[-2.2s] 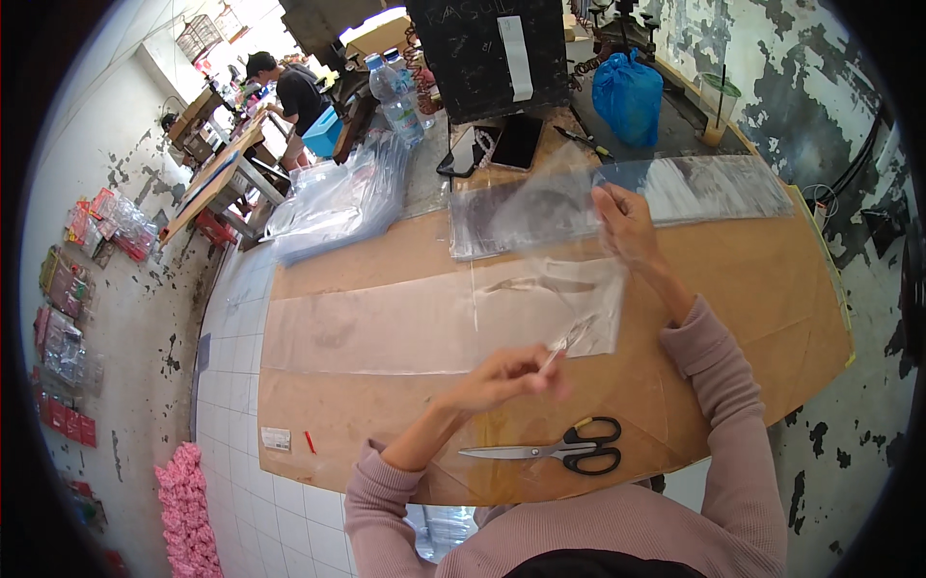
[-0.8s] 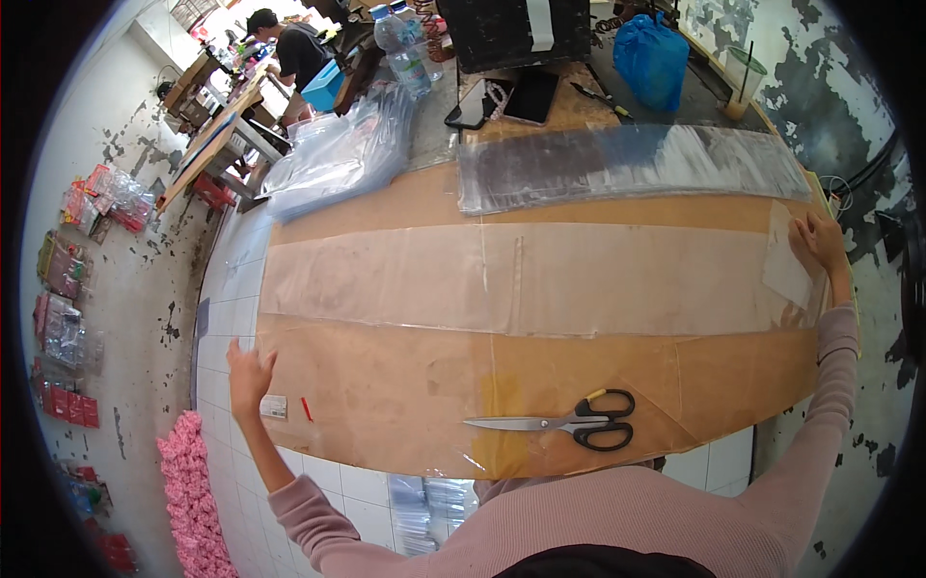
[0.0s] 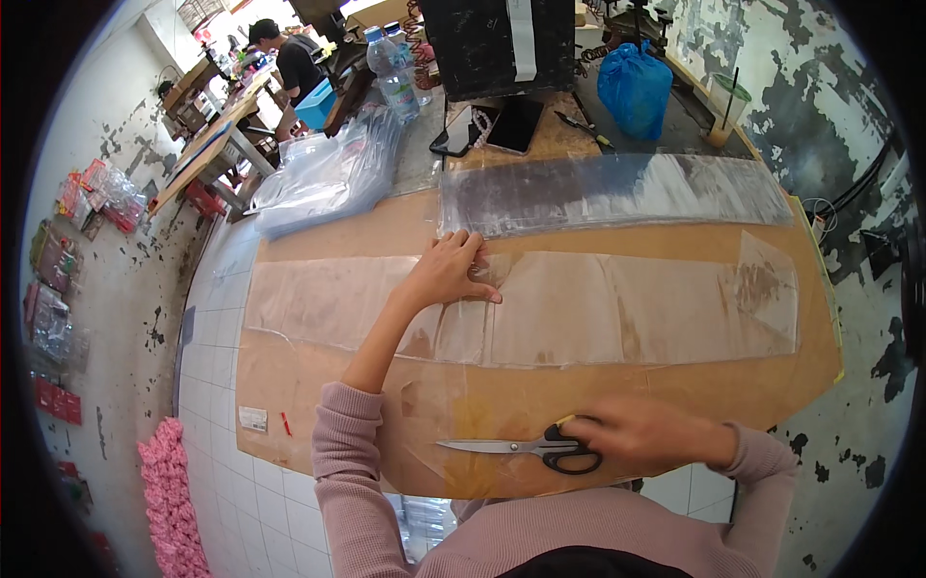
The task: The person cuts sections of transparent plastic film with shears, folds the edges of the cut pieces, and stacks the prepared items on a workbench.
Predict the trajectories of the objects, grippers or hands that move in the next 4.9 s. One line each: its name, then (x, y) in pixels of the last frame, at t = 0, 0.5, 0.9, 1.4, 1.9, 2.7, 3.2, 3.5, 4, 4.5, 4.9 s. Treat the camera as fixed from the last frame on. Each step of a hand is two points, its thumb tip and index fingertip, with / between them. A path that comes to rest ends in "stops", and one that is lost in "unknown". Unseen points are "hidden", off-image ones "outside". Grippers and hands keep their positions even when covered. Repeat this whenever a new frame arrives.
black-handled shears: (538, 447) (539, 436) (568, 430) (563, 368) (554, 364) (557, 368) (544, 374) (539, 379) stops
clear plastic film sleeve: (644, 308) (644, 313) (632, 304) (628, 308) stops
left hand: (499, 298)/(476, 255) (488, 281)/(475, 265) (474, 280)/(463, 290) (470, 292)/(470, 292) (474, 293)/(475, 291) (472, 293)/(472, 294) (472, 294)/(471, 296) stops
right hand: (607, 439)/(590, 410) (571, 460)/(556, 416) (592, 465)/(567, 430) (553, 386)/(556, 383) (541, 381)/(545, 375) (544, 385)/(549, 386) (526, 388)/(534, 388) (520, 389)/(529, 389) stops

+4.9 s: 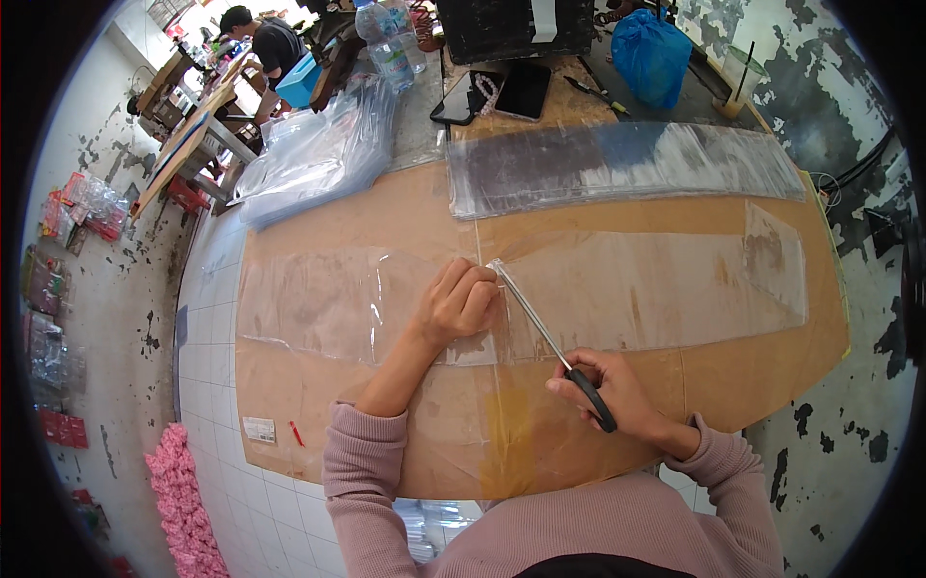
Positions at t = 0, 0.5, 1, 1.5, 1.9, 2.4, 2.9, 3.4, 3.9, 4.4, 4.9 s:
black-handled shears: (566, 366) (584, 421) (589, 431) stops
clear plastic film sleeve: (654, 290) (662, 291) (671, 284) (669, 293) (704, 251) (668, 285) (657, 299) (650, 140) (643, 160) stops
clear plastic film sleeve: (365, 306) (363, 306) (354, 308) (357, 331) (369, 384) (409, 374) (436, 331) (423, 242) (429, 264) (461, 278) (466, 299)
left hand: (488, 278)/(485, 286) (484, 261)/(480, 250) (489, 254)/(485, 250) (490, 263)/(485, 262) (480, 355)/(472, 361) (485, 267)/(473, 240) (493, 217)/(483, 231) (421, 128)/(419, 135) (436, 143)/(427, 165) (499, 127)/(497, 147) (591, 199)/(587, 199)
right hand: (550, 382)/(558, 380) (584, 445)/(593, 415) (572, 310)/(574, 252) (534, 258)/(544, 257) (689, 103)/(686, 125) (559, 161)/(559, 162) (749, 323)/(768, 282) (813, 170)/(815, 171) (798, 182)/(799, 193) (729, 143)/(727, 135) (593, 264)/(601, 269)

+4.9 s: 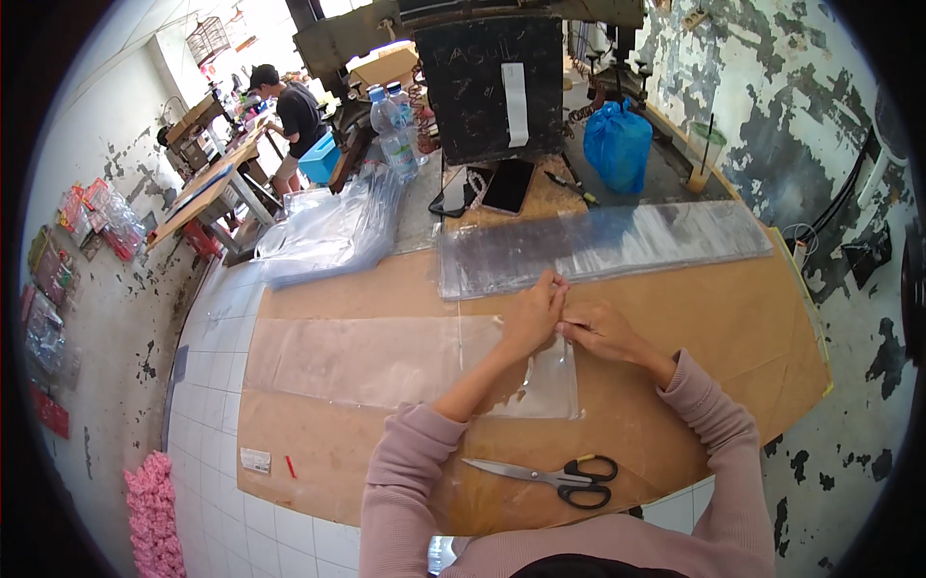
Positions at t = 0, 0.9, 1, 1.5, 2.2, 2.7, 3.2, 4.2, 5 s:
clear plastic film sleeve: (449, 364) (445, 358) (436, 358) (436, 359) (454, 375) (559, 357) (620, 361) (618, 344) (619, 348)
clear plastic film sleeve: hidden hidden hidden hidden hidden (349, 365) (338, 370) (367, 366) (367, 366)
thin clear plastic strip: hidden hidden hidden hidden hidden hidden hidden (567, 390) (584, 380)
left hand: (560, 281)/(557, 282) (544, 356)/(553, 337) (537, 389)/(552, 372) (539, 383)/(542, 374) (570, 440)/(567, 437) (295, 362)/(286, 356) (440, 349)/(430, 325) (554, 394)/(564, 384) (573, 429)/(572, 422)
right hand: (557, 336)/(566, 341) (546, 353)/(566, 382) (545, 352)/(565, 380) (547, 354)/(558, 385) (564, 401)/(580, 418) (673, 363)/(699, 381) (762, 348)/(762, 364) (556, 343)/(547, 313) (560, 310)/(577, 307)

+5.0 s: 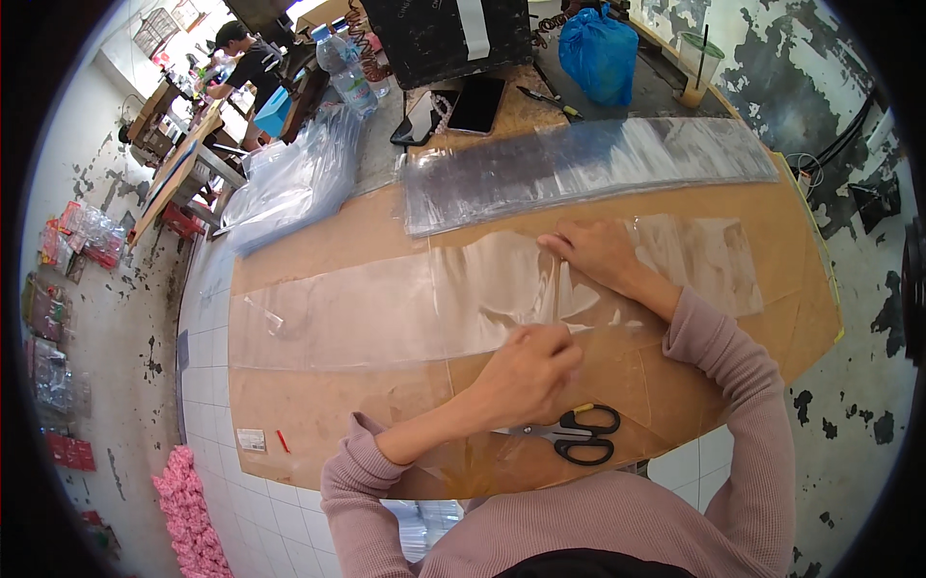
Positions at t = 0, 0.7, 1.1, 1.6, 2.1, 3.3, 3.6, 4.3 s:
black-handled shears: (556, 432) (556, 432) (556, 432) (556, 432) (561, 425) (529, 362) (529, 363) (531, 379)
clear plastic film sleeve: (615, 282) (589, 285) (609, 291) (633, 295) (637, 290) (626, 274) stops
clear plastic film sleeve: (354, 314) (354, 314) (354, 314) (337, 331) stops
thin clear plastic strip: (572, 329) (343, 397) (344, 405) (434, 415) (413, 418) stops
left hand: (567, 376)/(566, 369) (215, 404)/(224, 422) (247, 375)/(238, 374) (457, 301)/(445, 263) (476, 305)/(451, 261) (439, 300)/(437, 297) stops
right hand: (545, 240)/(565, 235) (646, 247)/(663, 245) (685, 250)/(699, 242) (724, 233)/(731, 208) (606, 441)/(580, 414) (521, 380)/(526, 371) (520, 380)/(526, 371) (520, 395)/(529, 388)

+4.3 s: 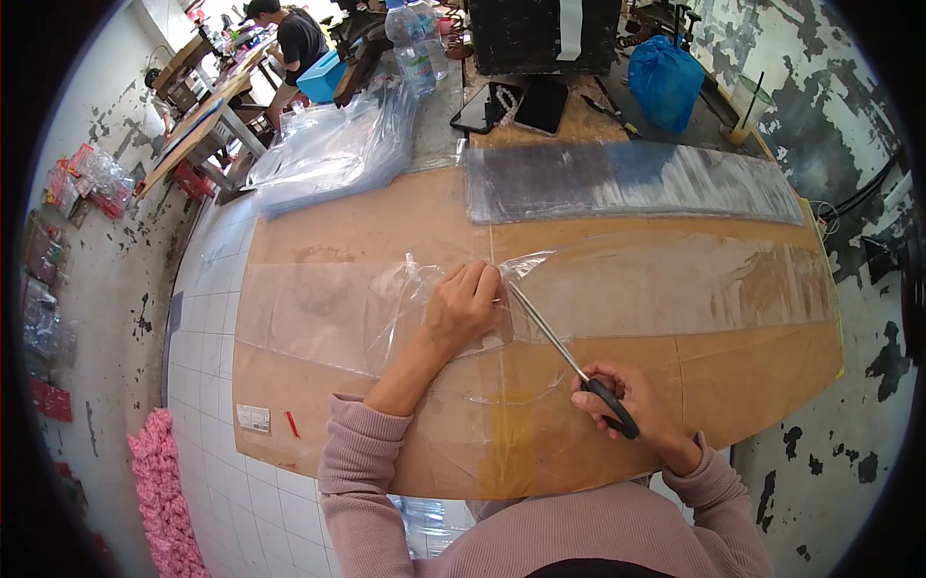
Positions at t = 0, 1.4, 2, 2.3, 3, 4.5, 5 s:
black-handled shears: (583, 377) (603, 417) (629, 408) stops
clear plastic film sleeve: (673, 288) (674, 285) (699, 295) (721, 296) (723, 323) (642, 177) (642, 178)
clear plastic film sleeve: (365, 316) (363, 313) (358, 315) (357, 338) (404, 363) (417, 265) (473, 295)
left hand: (487, 286)/(487, 286) (486, 268)/(489, 262) (495, 278)/(496, 275) (452, 335)/(446, 351) (513, 275)/(504, 271) (447, 179)/(438, 185) (589, 202)/(575, 204)
right hand: (573, 392)/(575, 387) (617, 440)/(621, 413) (531, 276)/(529, 246) (618, 182)/(613, 189) (534, 257)/(534, 236) (731, 213)/(738, 195) (609, 242)/(600, 235)

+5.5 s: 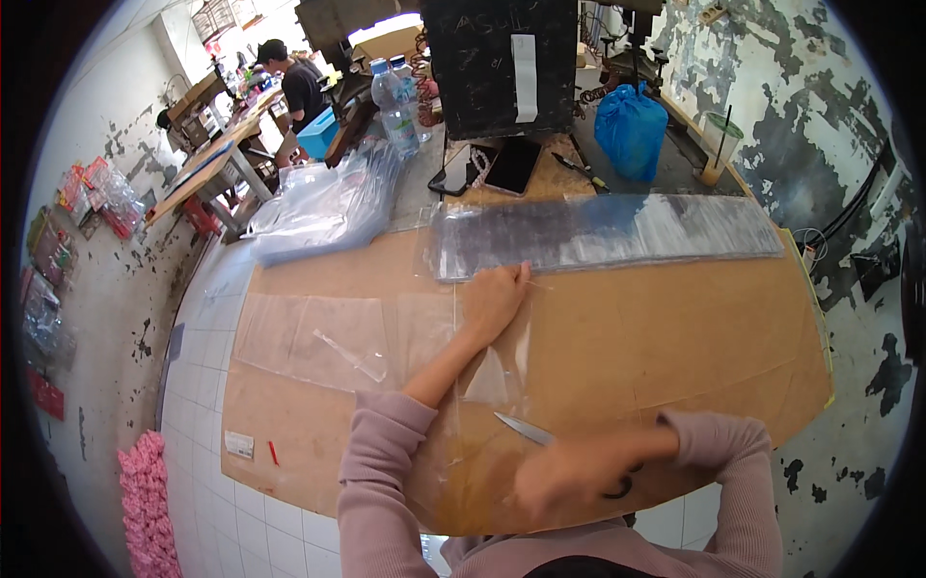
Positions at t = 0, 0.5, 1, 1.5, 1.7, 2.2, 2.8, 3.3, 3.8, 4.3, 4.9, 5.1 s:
clear plastic film sleeve: (427, 347) (412, 346) (425, 338) (571, 352) (591, 344) (608, 346) (583, 329) (583, 335) (584, 341) (567, 351) (602, 330) (606, 334)
thin clear plastic strip: hidden hidden hidden hidden hidden hidden hidden hidden (509, 372) (473, 425) (316, 421) (329, 405)
left hand: (532, 263)/(519, 283) (527, 248)/(525, 266) (537, 403)/(555, 392) (342, 431)/(350, 431) (179, 374)/(188, 386) (448, 389)/(445, 366) (528, 359)/(532, 351) (516, 380)/(521, 372) (520, 399)/(523, 385) (500, 478)/(490, 475) (228, 426)/(222, 436) (245, 409)/(241, 414)
right hand: (549, 484)/(538, 482) (531, 343)/(539, 365) (541, 332)/(544, 358) (685, 345)/(697, 365) (713, 342)/(730, 363) (745, 336)/(756, 329) (574, 327)/(567, 300) (573, 319)/(570, 288) (572, 316)/(582, 284) (595, 310)/(599, 307) (689, 285)/(704, 280) (692, 288)/(707, 280)

